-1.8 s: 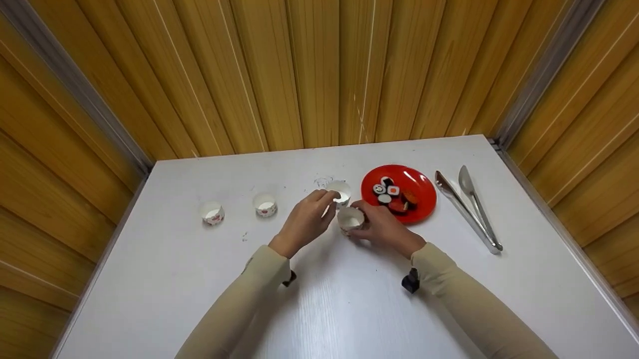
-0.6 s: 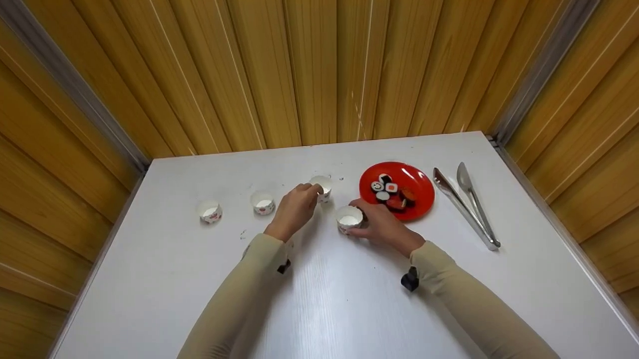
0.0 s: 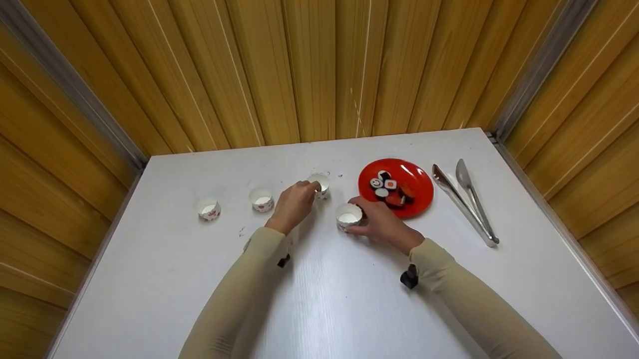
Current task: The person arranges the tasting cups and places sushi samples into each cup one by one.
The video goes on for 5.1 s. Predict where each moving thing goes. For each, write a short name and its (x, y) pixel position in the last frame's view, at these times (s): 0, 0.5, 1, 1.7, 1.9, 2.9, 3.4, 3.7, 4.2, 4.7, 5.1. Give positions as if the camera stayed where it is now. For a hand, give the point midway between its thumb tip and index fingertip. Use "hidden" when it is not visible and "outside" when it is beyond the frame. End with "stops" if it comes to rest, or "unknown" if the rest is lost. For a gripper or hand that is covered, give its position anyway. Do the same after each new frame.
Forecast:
left hand: (322, 195) (323, 196) (322, 197) (321, 198) (322, 198) (334, 202) (345, 209) (344, 212) (350, 217) (349, 224) (348, 227)

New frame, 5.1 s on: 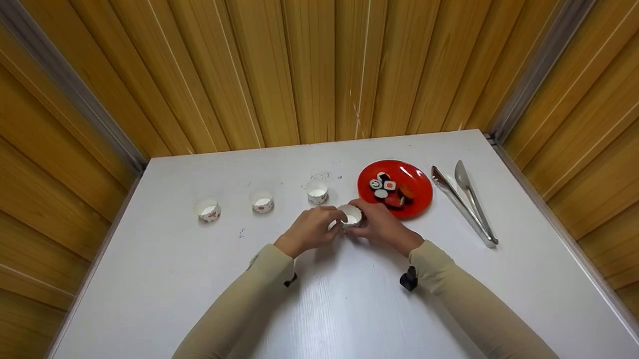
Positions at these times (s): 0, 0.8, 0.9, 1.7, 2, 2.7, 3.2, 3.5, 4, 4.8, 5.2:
white patterned paper cup: (349, 216) (349, 216) (349, 216) (343, 204) (331, 201) (276, 206) (239, 212) (216, 219) (199, 231) (197, 237) (197, 237)
white patterned paper cup: hidden hidden hidden (348, 219) (345, 220) (336, 221) (334, 222) stops
white patterned paper cup: (350, 219) (350, 220) (350, 220) (348, 220) (345, 221) (336, 222) (334, 223) stops
left hand: (348, 228) (348, 229) (348, 229) (342, 216) (333, 215) (280, 218) (247, 224) (222, 232) (206, 244) (202, 250) (202, 250)
right hand: (353, 223) (351, 224) (352, 223) (351, 221) (347, 224) (339, 227) stops

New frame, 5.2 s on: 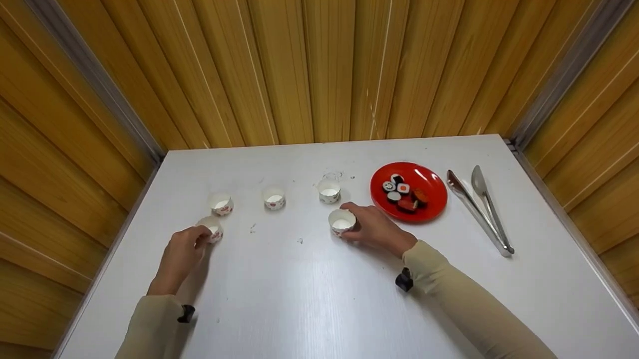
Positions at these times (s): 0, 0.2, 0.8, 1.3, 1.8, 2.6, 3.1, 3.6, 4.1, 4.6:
left hand: (214, 243) (215, 240) (228, 225) (258, 210) (283, 210) (317, 214) (334, 220) (343, 227) (348, 231) (348, 234)

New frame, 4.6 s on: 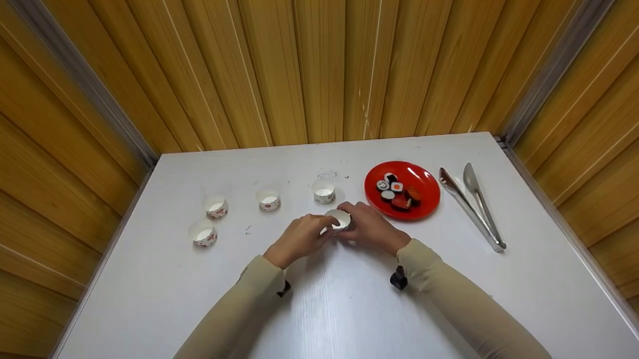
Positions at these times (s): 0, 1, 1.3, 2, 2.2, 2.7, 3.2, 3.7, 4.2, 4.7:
white patterned paper cup: (337, 220) (338, 220) (338, 219) (338, 219) (338, 219) (338, 218) (337, 215) (333, 210) (310, 205) (286, 210)
left hand: (343, 234) (340, 233) (341, 233) (341, 234) (341, 234) (342, 231) (339, 226) (337, 223) (315, 219) (291, 223)

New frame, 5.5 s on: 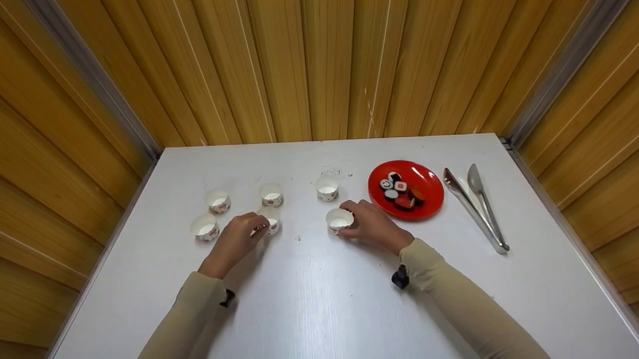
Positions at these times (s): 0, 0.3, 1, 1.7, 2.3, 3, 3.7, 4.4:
left hand: (273, 232) (270, 236) (270, 238) (269, 240) (272, 232) (232, 212) (205, 216) (203, 227)
right hand: (344, 225) (344, 225) (340, 223) (341, 224) (341, 223) (361, 210) (400, 192) (449, 188)

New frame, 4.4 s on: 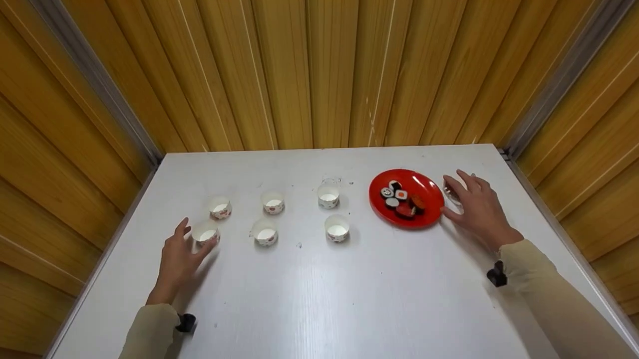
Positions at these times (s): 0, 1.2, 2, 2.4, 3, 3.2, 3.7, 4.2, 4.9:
metal tongs: (480, 214) (479, 215) (479, 215) (479, 215) (479, 215) (480, 214) (482, 209) (491, 199) (480, 190)
right hand: (450, 197) (477, 213) (478, 214) (478, 214) (479, 212) (481, 212) (487, 210) (497, 207) (484, 197)

